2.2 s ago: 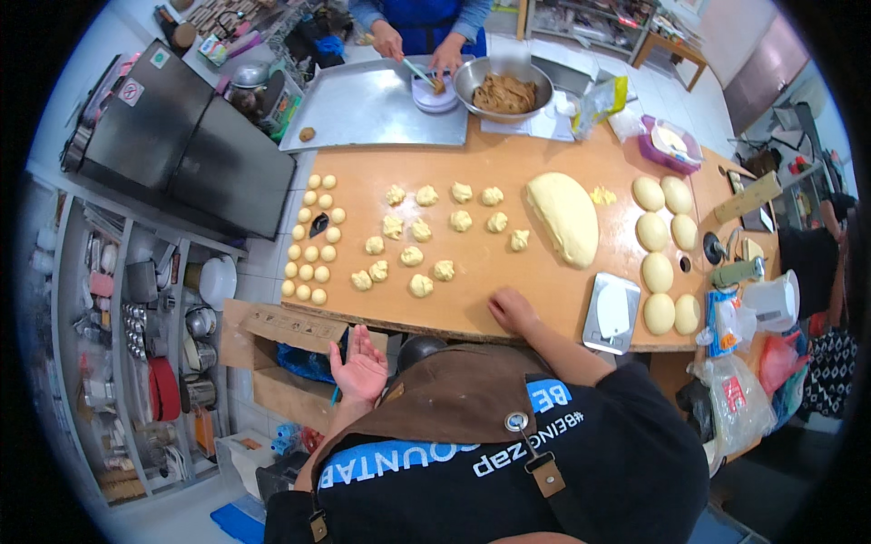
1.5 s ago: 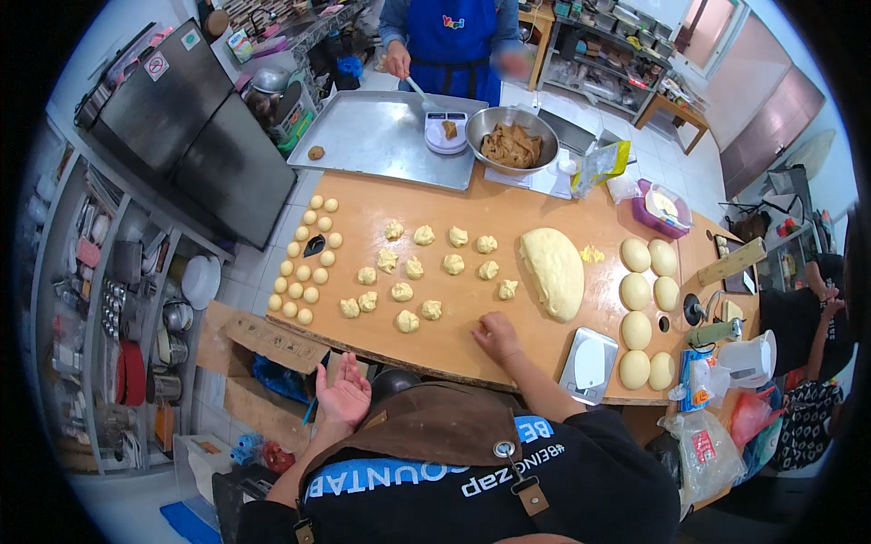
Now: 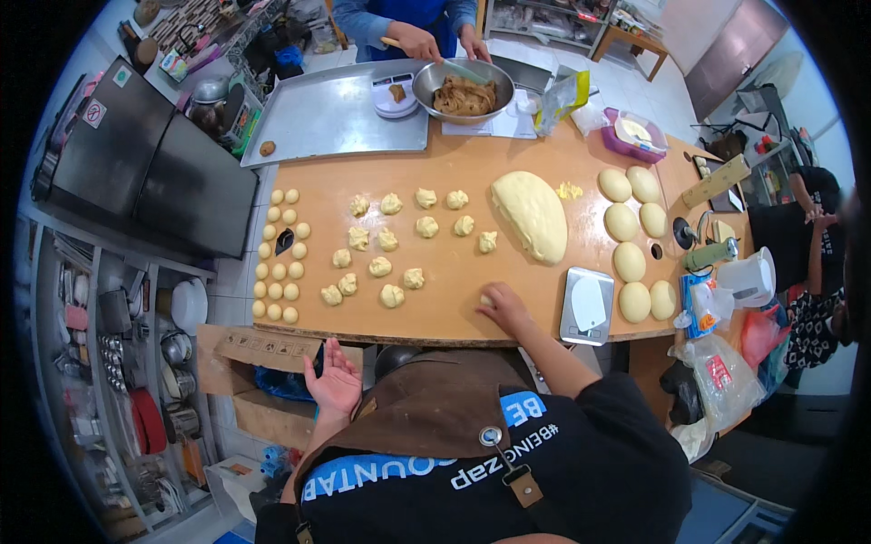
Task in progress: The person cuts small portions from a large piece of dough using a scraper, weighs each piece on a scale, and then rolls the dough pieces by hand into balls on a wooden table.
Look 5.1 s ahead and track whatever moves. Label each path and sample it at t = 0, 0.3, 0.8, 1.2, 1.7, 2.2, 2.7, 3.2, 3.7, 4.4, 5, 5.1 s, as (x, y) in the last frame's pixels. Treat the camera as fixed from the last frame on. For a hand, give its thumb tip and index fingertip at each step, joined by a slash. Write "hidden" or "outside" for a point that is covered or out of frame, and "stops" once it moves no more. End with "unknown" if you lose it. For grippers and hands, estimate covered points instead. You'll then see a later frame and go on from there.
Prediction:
small dough ball: (486, 299) (488, 306) (477, 300) (486, 317) (429, 300) (425, 307) (419, 309) (412, 321) (418, 323) (416, 325) stops
left hand: (304, 355)/(329, 340) (303, 355)/(328, 340) (305, 351)/(332, 336) (354, 321)/(381, 321) (380, 266)/(446, 271) (372, 284)/(429, 260) (386, 287)/(431, 275) (378, 296)/(431, 290) (395, 300)/(434, 289) (394, 307)/(427, 294) (396, 310)/(431, 297) (399, 307)/(440, 301)
right hand: (477, 313)/(483, 296) (478, 316)/(484, 297) (469, 314)/(473, 292) (482, 328)/(486, 303) (464, 319)/(462, 308) (450, 316)/(442, 309) (437, 316)/(427, 309) (431, 327)/(417, 322) (437, 331)/(424, 325) (436, 335)/(425, 332) stops

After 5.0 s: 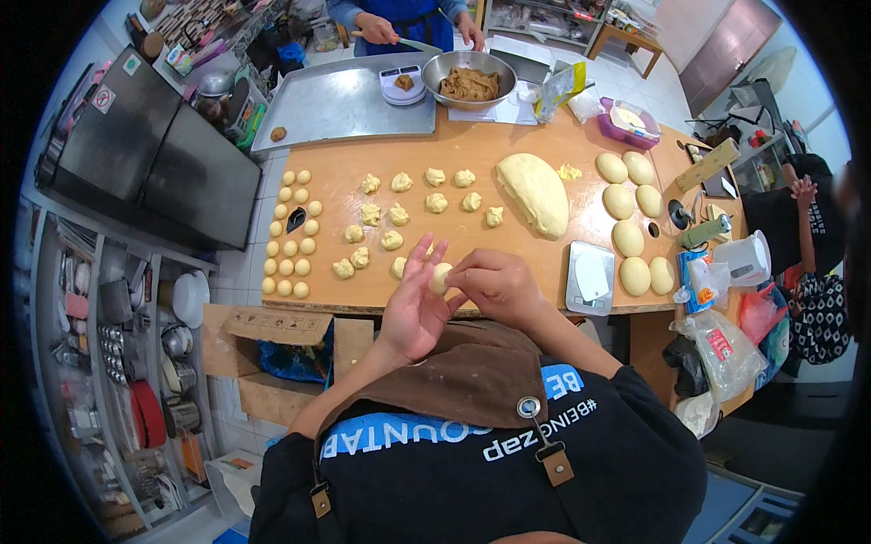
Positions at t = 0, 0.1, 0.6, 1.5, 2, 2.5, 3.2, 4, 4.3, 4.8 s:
left hand: (418, 261)/(451, 250) (420, 260)/(458, 254) (425, 266)/(449, 253) (423, 267)/(450, 249) (415, 263)/(438, 246) (411, 263)/(430, 244) (346, 277)/(344, 257) (331, 321)/(317, 306) unknown
right hand: (460, 285)/(454, 280) (456, 288)/(448, 283) (459, 281)/(453, 274) (452, 284)/(442, 278) (448, 280)/(441, 270) (444, 276)/(436, 259) (473, 265)/(471, 251) (467, 268)/(468, 264) (476, 269)/(476, 264) (458, 267)/(459, 264)

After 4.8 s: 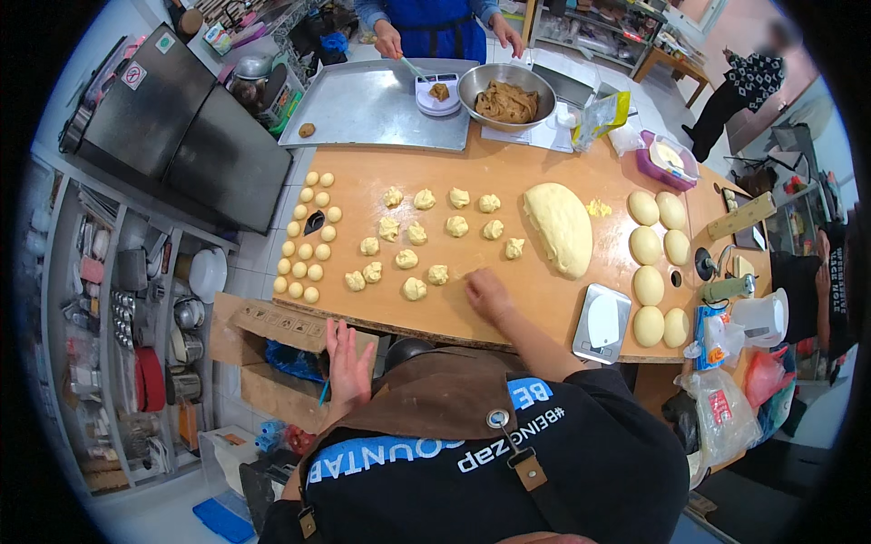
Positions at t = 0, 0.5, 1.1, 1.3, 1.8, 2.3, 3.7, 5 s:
left hand: (337, 337)/(330, 320) (333, 337)/(338, 324) (350, 339)/(343, 323) (356, 340)/(344, 320) (362, 341)/(347, 319) (370, 339)/(356, 317) (364, 349)/(345, 324) (368, 348)/(347, 322)
right hand: (469, 293)/(471, 290) (473, 307)/(474, 304) (479, 299)/(485, 292) (475, 316)/(480, 308) (482, 312)/(489, 297) (478, 304)/(483, 286) (470, 314)/(475, 310) (482, 304)/(491, 296)

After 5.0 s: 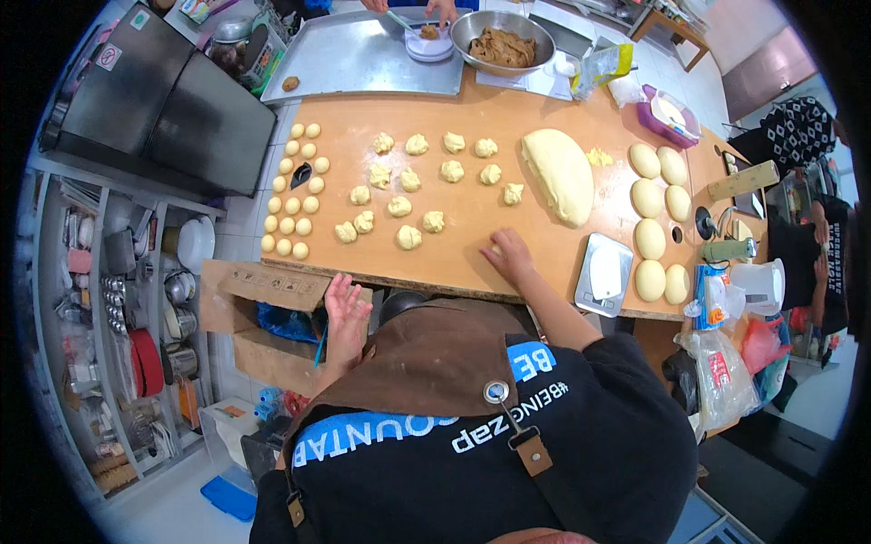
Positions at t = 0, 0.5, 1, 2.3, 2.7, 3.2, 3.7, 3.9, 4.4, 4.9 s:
small dough ball: hidden hidden hidden (499, 256) (500, 256) (492, 247) (477, 251) (413, 243) (382, 258) (383, 244)
left hand: (363, 301)/(340, 275) (364, 299)/(343, 272) (372, 304)/(346, 272) (382, 310)/(354, 273) (379, 309)/(350, 272) (387, 305)/(361, 268) (375, 264)/(394, 255) (361, 220)/(436, 227) (299, 219)/(395, 204) (308, 211)/(402, 197)
right hand: (481, 253)/(490, 244) (474, 257)/(483, 242) (482, 273)/(488, 255) (487, 268)/(496, 247) (488, 268)/(496, 248) (480, 260)/(487, 237) (475, 267)/(485, 237) (423, 274)/(427, 243) (427, 264)/(411, 248) (420, 266)/(398, 251)

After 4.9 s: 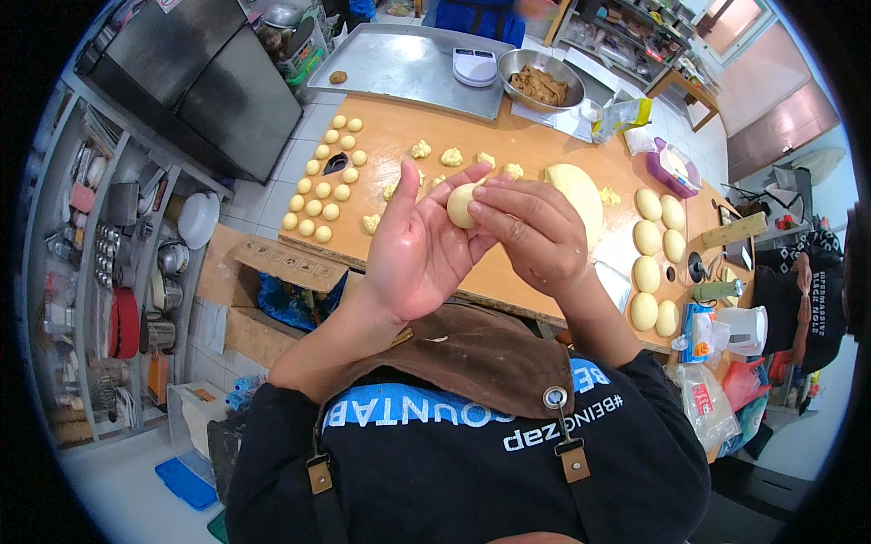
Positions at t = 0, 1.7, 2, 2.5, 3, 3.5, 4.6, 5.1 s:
small dough ball: (465, 205) (488, 203) (506, 270) hidden hidden hidden hidden hidden
left hand: (401, 165)/(485, 172) (500, 206)/(496, 177) (502, 286)/(519, 246) (404, 311)/(381, 265) (376, 322)/(347, 288) (382, 322)/(358, 286) (384, 326)/(361, 292) (386, 319)/(368, 283)
right hand: (492, 231)/(481, 211) (556, 208)/(556, 193) (566, 265)/(560, 264) (495, 259)/(494, 251) (486, 269)/(492, 267) (494, 253)/(501, 251) (488, 259)/(499, 252) (492, 280)/(499, 262)

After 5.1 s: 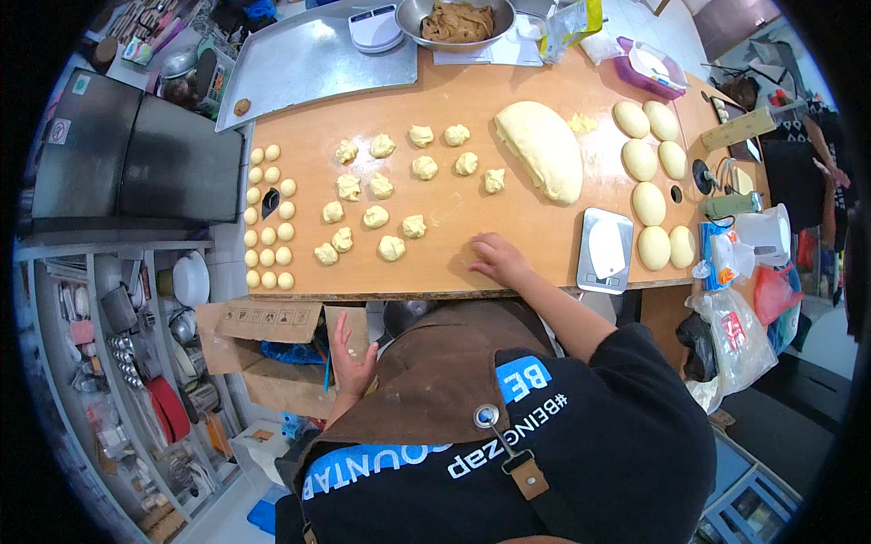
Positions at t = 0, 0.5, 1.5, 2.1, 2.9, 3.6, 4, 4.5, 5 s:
small dough ball: hidden (485, 238) (483, 253) (474, 247) (430, 281) (405, 281) (408, 267) (397, 272) (398, 272)
left hand: (373, 345)/(343, 317) (314, 324)/(343, 302) (311, 326)/(342, 313) (391, 254)/(427, 256) (342, 282)/(430, 229) (364, 264)/(415, 231) (355, 242)/(414, 232) (351, 256)/(384, 225) (354, 261)/(399, 222)
right hand: (472, 263)/(475, 242) (475, 250)/(480, 230) (473, 267)/(475, 245) (471, 266)/(479, 234) (466, 286)/(452, 280) (444, 284)/(430, 279) (437, 273)/(417, 267) (430, 278)/(411, 273) (431, 274)/(419, 268)

